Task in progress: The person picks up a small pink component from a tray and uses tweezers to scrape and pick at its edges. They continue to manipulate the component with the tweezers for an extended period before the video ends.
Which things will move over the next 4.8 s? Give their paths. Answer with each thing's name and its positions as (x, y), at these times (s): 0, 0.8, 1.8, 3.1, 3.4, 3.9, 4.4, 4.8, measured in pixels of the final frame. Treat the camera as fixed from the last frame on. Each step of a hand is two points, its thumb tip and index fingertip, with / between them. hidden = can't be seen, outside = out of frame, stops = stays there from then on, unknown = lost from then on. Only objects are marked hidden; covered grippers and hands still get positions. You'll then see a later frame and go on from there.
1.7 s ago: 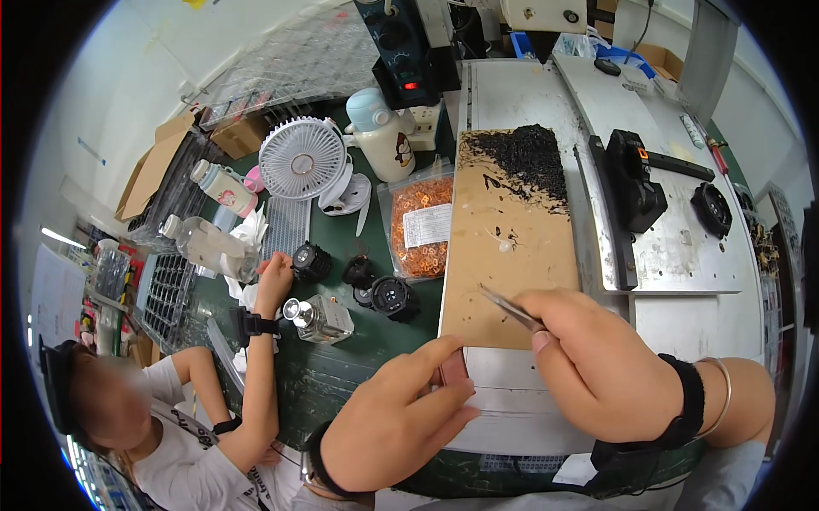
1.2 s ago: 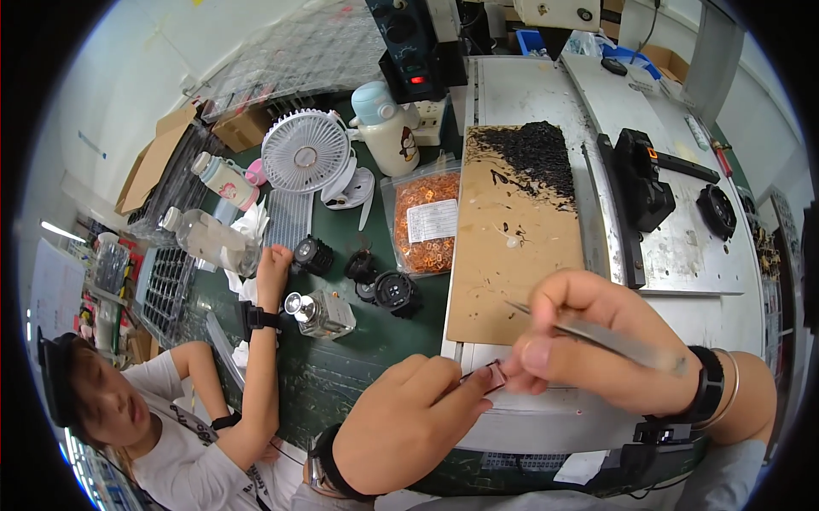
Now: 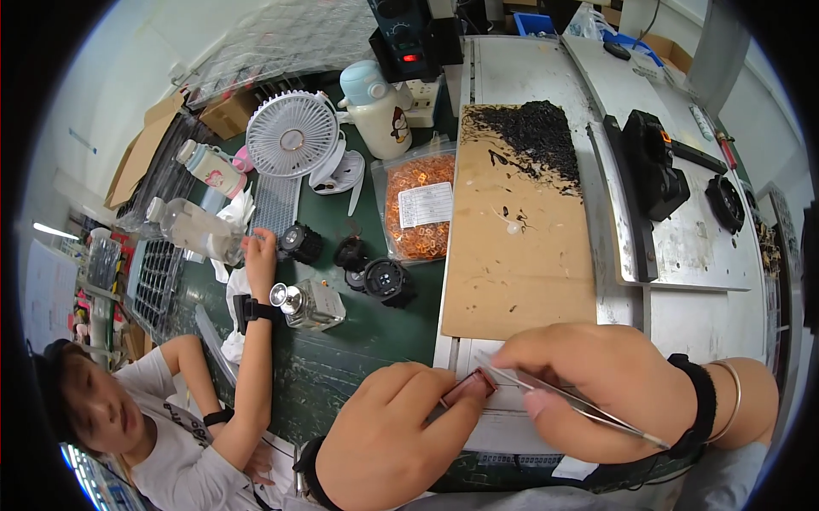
small pink rectangular component: (466, 387) (445, 392) (445, 390) (439, 385) stops
metal tweezers: (573, 401) (558, 424) (508, 427) (548, 421) (544, 424) (533, 431) (536, 430) (502, 409)
right hand: (528, 418)/(515, 382) (529, 422)/(536, 419) (524, 487)/(542, 478) (518, 423)/(510, 403) (513, 426)/(508, 407) (510, 445)/(500, 428) (514, 427)/(505, 410) (506, 433)/(507, 418)

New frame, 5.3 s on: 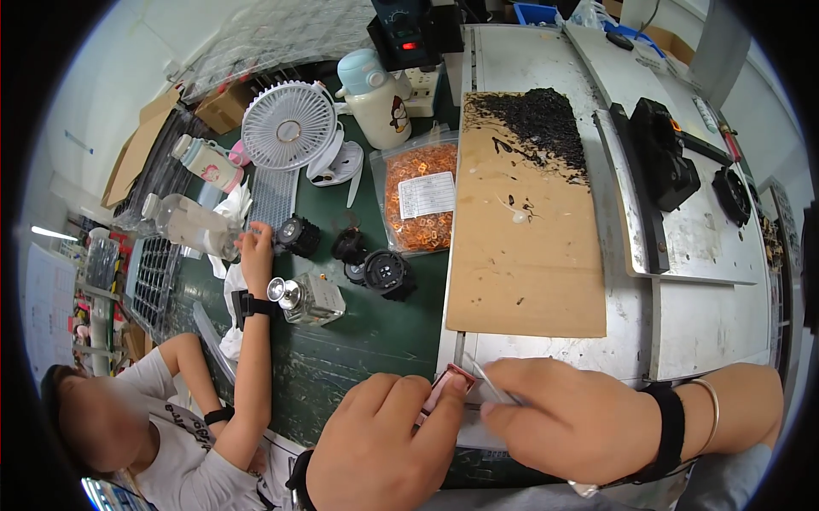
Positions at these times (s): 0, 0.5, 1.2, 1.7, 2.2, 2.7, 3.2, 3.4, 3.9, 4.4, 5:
metal tweezers: (511, 402) (545, 438) (543, 444) (544, 440) (554, 436) (555, 437) (548, 446) (547, 446) (507, 425) (549, 446) (545, 447)
right hand: (509, 433)/(496, 415) (528, 427)/(516, 419) (526, 432)/(512, 421) (533, 438)/(524, 433) (536, 429)/(520, 421) (542, 431)/(525, 424) (532, 435)/(522, 426) (529, 438)/(522, 428) (511, 454)/(510, 442) (526, 448)/(516, 439) (522, 439)/(515, 428)

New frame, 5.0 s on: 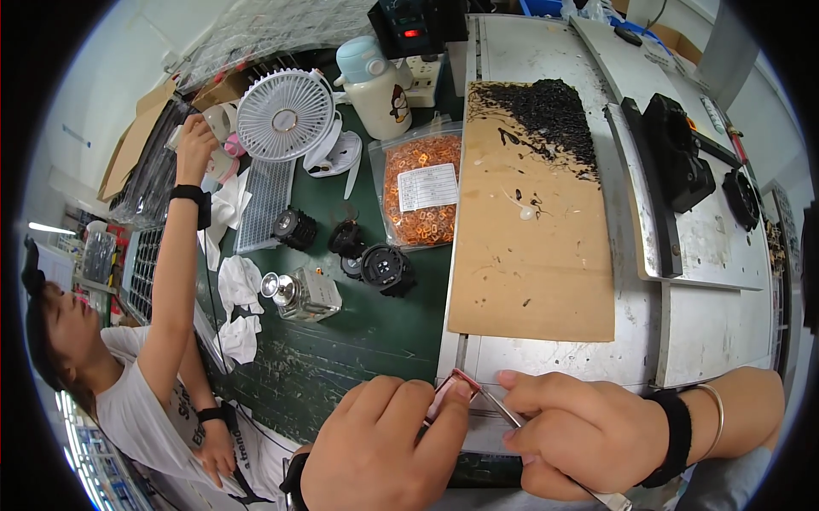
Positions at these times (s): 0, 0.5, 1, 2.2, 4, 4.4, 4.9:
metal tweezers: (548, 454) (528, 434) (527, 435) (550, 446) (518, 416) (539, 440) (542, 434)
right hand: (523, 445)/(517, 434) (520, 462)/(519, 444) (533, 461)/(534, 454) (541, 442)/(530, 437) (521, 443)/(511, 428) stops

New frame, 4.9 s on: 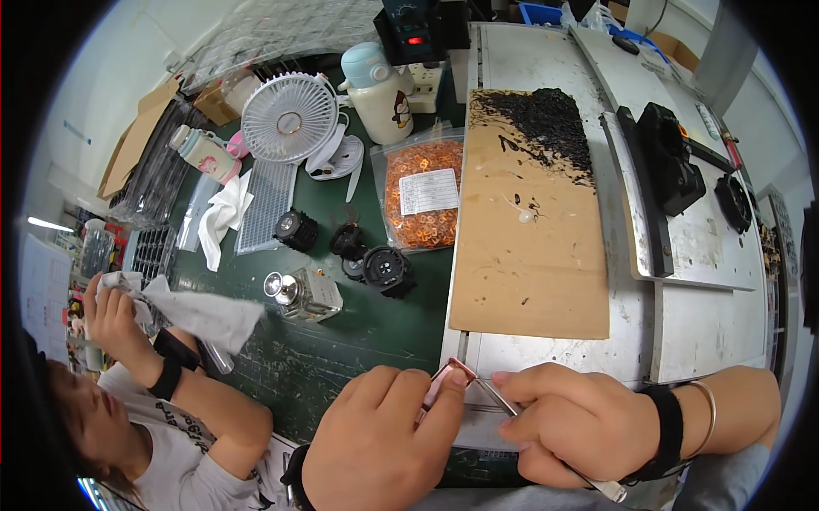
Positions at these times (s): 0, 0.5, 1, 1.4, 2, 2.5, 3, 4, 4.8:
small pink rectangular component: (442, 381) (442, 380) (451, 370) (455, 358) (453, 358) (453, 357) (455, 366) (454, 396) (446, 391)
metal tweezers: (540, 437) (528, 430) (529, 417) (534, 417) (534, 418) (528, 413) (541, 424) (561, 444) (538, 443)
left hand: (431, 419)/(454, 383) (443, 413)/(454, 382) (454, 409)/(466, 373) (458, 397)/(459, 371) (457, 396)/(457, 372) (458, 396)/(459, 370) (461, 405)/(462, 382) (445, 430)/(467, 399) (426, 427)/(455, 391)
right hand: (517, 440)/(512, 431) (521, 433)/(502, 425) (513, 425)/(507, 420) (512, 419)/(508, 415) (506, 418)/(505, 413) (503, 418)/(504, 415) (512, 418)/(507, 409) (530, 445)/(542, 442) (512, 443)/(507, 424)

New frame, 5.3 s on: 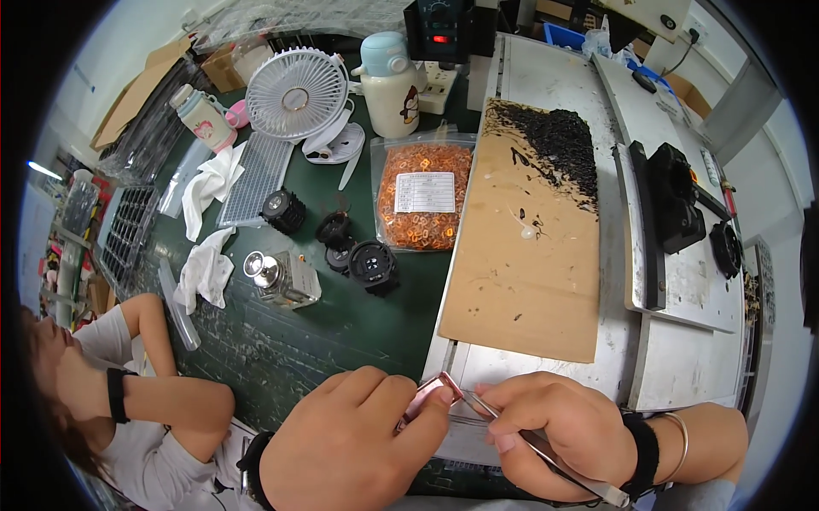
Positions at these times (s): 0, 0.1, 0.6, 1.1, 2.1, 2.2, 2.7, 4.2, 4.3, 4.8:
small pink rectangular component: (429, 393) (430, 393) (432, 394) (433, 393) (431, 399) (433, 399) (436, 397) (434, 395) (433, 392) (452, 387)
metal tweezers: (535, 442) (535, 441) (536, 448) (535, 448) (517, 444) (542, 443) (539, 448) (526, 446) (526, 444) (565, 448)
left hand: (408, 427)/(440, 397) (409, 428)/(440, 397) (409, 430)/(444, 397) (409, 429)/(443, 397) (412, 427)/(445, 402) (414, 425)/(446, 401) (414, 431)/(447, 402) (415, 434)/(449, 400) (414, 431)/(446, 402) (439, 428)/(456, 411)
right hand: (498, 440)/(499, 431) (501, 440)/(501, 431) (501, 445)/(495, 435) (499, 441)/(494, 429) (481, 443)/(469, 424) (498, 439)/(498, 420) (512, 440)/(506, 439) (506, 441)/(503, 440) (502, 445)/(496, 436) (526, 445)/(499, 387)

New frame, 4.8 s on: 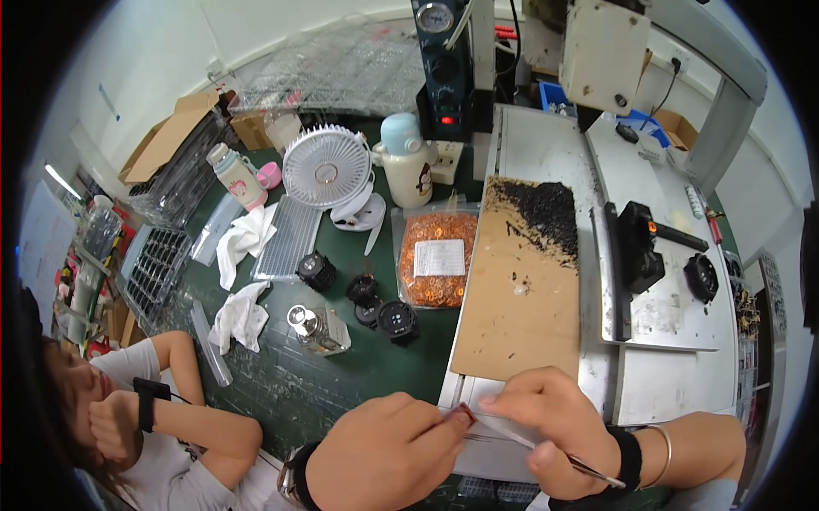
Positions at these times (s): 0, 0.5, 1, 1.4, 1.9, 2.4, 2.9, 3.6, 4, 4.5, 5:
small pink rectangular component: (461, 413) (466, 450) (475, 471) (486, 481) (495, 470) (483, 459) (466, 463) (477, 431) (483, 410) (467, 404) (454, 411)
metal tweezers: (548, 448) (552, 471) (536, 489) (526, 496) (520, 494) (522, 492) (547, 431) (516, 408) (589, 386) (577, 408) (539, 432)
left hand: (450, 447)/(464, 430) (467, 464)/(471, 468) (482, 480)/(491, 487) (479, 505)/(505, 492) (487, 498)/(512, 491) (480, 477)/(497, 476) (472, 477)/(469, 469) (487, 454)/(498, 447) (471, 439)/(490, 417) (464, 437)/(474, 409) (451, 439)/(471, 411)
right hand: (514, 445)/(494, 405) (500, 451)/(485, 431) (502, 457)/(490, 444) (502, 473)/(494, 456) (517, 472)/(507, 451) (508, 466)/(515, 455) (512, 434)/(516, 421) (503, 439)/(498, 425) (570, 369)/(523, 398) (599, 392)/(516, 403) (504, 436)/(515, 426)

